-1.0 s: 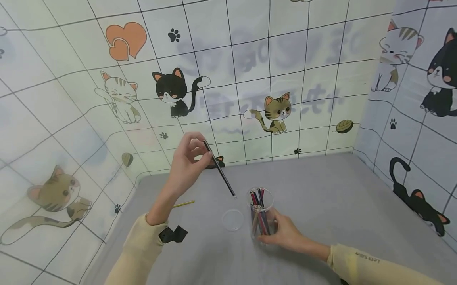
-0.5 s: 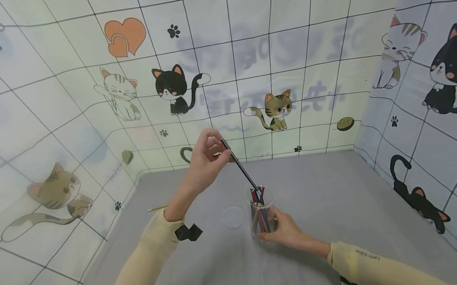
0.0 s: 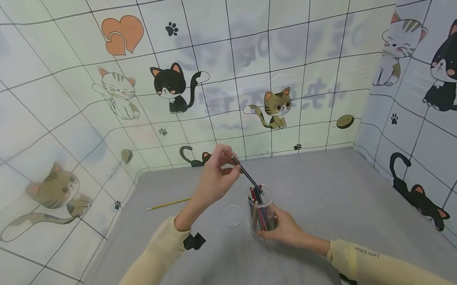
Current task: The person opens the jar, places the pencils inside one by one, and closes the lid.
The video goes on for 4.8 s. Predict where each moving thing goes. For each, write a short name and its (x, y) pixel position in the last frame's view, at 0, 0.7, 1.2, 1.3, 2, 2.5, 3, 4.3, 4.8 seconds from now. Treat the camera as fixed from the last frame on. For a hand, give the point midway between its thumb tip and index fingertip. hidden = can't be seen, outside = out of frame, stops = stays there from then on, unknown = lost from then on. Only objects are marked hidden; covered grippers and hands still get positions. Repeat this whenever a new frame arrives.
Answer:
black pencil: (248, 176) (258, 196) hidden hidden hidden hidden hidden hidden hidden
left hand: (239, 163) (249, 177) (228, 178) (222, 180) (196, 187) (191, 187) (189, 190) (188, 195) (190, 199)

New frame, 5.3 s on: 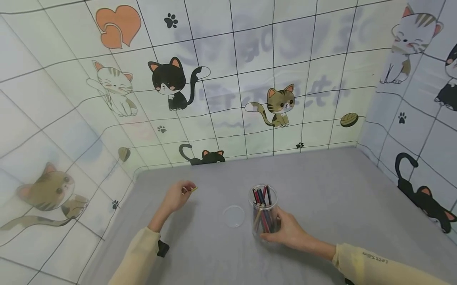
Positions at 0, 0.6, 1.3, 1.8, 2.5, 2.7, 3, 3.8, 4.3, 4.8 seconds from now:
yellow pencil: (179, 198) (192, 195) (227, 181) (253, 172) (267, 183) (264, 189) (261, 197) hidden hidden hidden
left hand: (195, 191) (208, 180) (238, 165) (258, 153) (273, 166) (270, 171) (264, 182) (237, 195) (234, 210) (237, 213)

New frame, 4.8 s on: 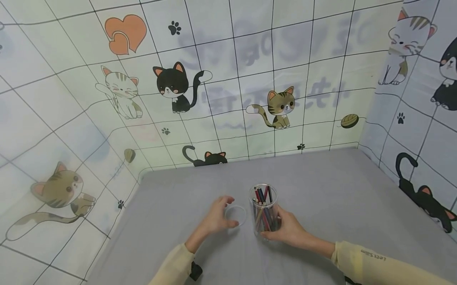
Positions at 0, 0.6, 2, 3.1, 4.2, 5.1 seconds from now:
clear round lid: (236, 215) (235, 214) (258, 192) stops
left hand: (238, 212) (239, 212) (266, 190) (267, 194) (265, 192) (269, 190)

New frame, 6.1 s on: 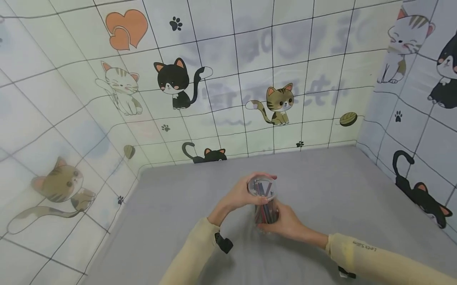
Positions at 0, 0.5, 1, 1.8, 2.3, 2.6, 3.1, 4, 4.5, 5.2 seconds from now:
left hand: (273, 188) (274, 184) (274, 187) (266, 183) (266, 184) (266, 183) (267, 181) (266, 184) (265, 180) (267, 185)

